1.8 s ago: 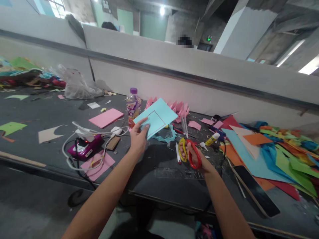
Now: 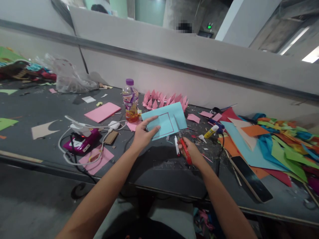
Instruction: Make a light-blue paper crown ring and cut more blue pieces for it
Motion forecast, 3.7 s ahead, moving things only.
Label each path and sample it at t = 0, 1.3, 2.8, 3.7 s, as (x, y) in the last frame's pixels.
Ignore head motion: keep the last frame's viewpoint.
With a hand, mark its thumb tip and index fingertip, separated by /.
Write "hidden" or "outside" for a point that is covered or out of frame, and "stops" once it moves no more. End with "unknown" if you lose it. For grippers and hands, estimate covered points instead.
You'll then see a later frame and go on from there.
light-blue paper with drawn rectangle: (164, 121) (169, 129) (169, 161) (183, 153)
scissors with red and yellow handles: (182, 143) (186, 143) (185, 139) (202, 136)
left hand: (159, 128)/(158, 118) (164, 133)/(165, 124) (171, 147)/(170, 148) (160, 133)/(160, 135)
right hand: (177, 147)/(178, 145) (177, 143)/(177, 143) (174, 149)/(179, 144) (189, 142)/(195, 139)

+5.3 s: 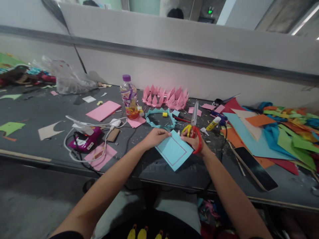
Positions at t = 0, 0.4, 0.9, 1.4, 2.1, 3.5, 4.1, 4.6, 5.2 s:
light-blue paper with drawn rectangle: (174, 151) (173, 163) (176, 147) (176, 142) (152, 108) (161, 114) stops
scissors with red and yellow handles: hidden (184, 135) (197, 128) (202, 128) (188, 135) (185, 140) stops
left hand: (173, 135)/(169, 140) (177, 146)/(172, 151) (170, 134)/(167, 136) (174, 144)/(177, 141) (157, 118)/(152, 110) (165, 124)/(165, 117) stops

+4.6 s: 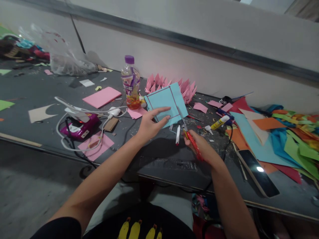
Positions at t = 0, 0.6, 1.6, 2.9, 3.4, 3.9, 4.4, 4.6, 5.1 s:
light-blue paper with drawn rectangle: (165, 106) (166, 106) (165, 106) (168, 110) (169, 110) (169, 110) (169, 108) (171, 111) (173, 113)
left hand: (169, 117)/(170, 110) (170, 117)/(169, 110) (168, 117)/(169, 111) (172, 121)/(172, 115) (172, 121)/(172, 115) (173, 122)/(173, 114) (171, 120)/(171, 113) (174, 123)/(173, 115) (175, 125)/(176, 118)
right hand: (182, 141)/(186, 141) (184, 140)/(184, 141) (183, 141)/(182, 139) (184, 140)/(183, 139) (182, 139)/(181, 136) (181, 139)/(181, 136) (180, 140)/(177, 138) (180, 139)/(178, 138) (181, 137)/(182, 134)

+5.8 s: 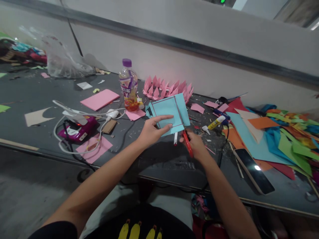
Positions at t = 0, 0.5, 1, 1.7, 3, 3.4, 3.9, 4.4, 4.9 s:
light-blue paper with drawn rectangle: (170, 115) (170, 115) (171, 117) (172, 119) (171, 121) (171, 121) (177, 130) (173, 141) (179, 147)
scissors with red and yellow handles: (185, 135) (185, 135) (186, 135) (186, 135) (188, 134) (192, 131) (199, 128) (194, 132) (195, 131)
left hand: (172, 126)/(172, 119) (173, 127)/(173, 119) (173, 128)/(174, 120) (173, 129)/(175, 122) (175, 131)/(177, 124) (174, 131)/(176, 124) (178, 140)/(181, 134) (171, 126)/(173, 124) (177, 134)/(178, 132)
right hand: (179, 137)/(178, 135) (180, 137)/(178, 135) (180, 137)/(179, 134) (181, 137)/(179, 135) (181, 137)/(182, 136) (185, 131)/(185, 132) (185, 132)/(191, 130) (182, 140)/(187, 136) (184, 140)/(189, 137)

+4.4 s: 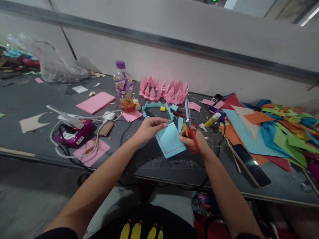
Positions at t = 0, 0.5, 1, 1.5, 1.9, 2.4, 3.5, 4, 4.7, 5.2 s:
light-blue paper with drawn rectangle: (170, 140) (176, 145) (174, 148) (174, 149) (173, 136) (172, 133) (160, 112) (162, 115) stops
scissors with red and yellow handles: (189, 130) (191, 130) (188, 133) (187, 134) (194, 128) (197, 127) (186, 135) stops
left hand: (167, 125)/(169, 123) (173, 133)/(175, 131) (176, 146)/(172, 150) (177, 146)/(169, 150) (172, 133)/(169, 138) (171, 130)/(170, 133) (162, 118)/(160, 113) (164, 120)/(161, 115) stops
right hand: (178, 139)/(183, 135) (180, 139)/(186, 135) (178, 143)/(183, 138) (177, 144)/(182, 138) (181, 132)/(187, 131) (183, 131)/(189, 129) (181, 136)/(178, 136) (181, 137)/(180, 138) stops

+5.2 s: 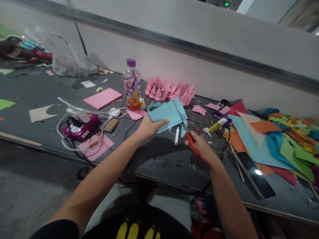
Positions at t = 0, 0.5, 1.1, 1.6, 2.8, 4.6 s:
light-blue paper with drawn rectangle: (167, 115) (168, 116) (169, 119) (171, 120) (170, 121) (171, 123)
left hand: (169, 121)/(166, 116) (170, 122)/(166, 116) (171, 125)/(169, 117) (173, 126)/(170, 119) (173, 126)/(171, 117) (175, 128)/(172, 120)
right hand: (185, 141)/(186, 140) (185, 141)/(185, 140) (184, 141)/(183, 138) (184, 140)/(184, 137) (182, 141)/(181, 136) unknown

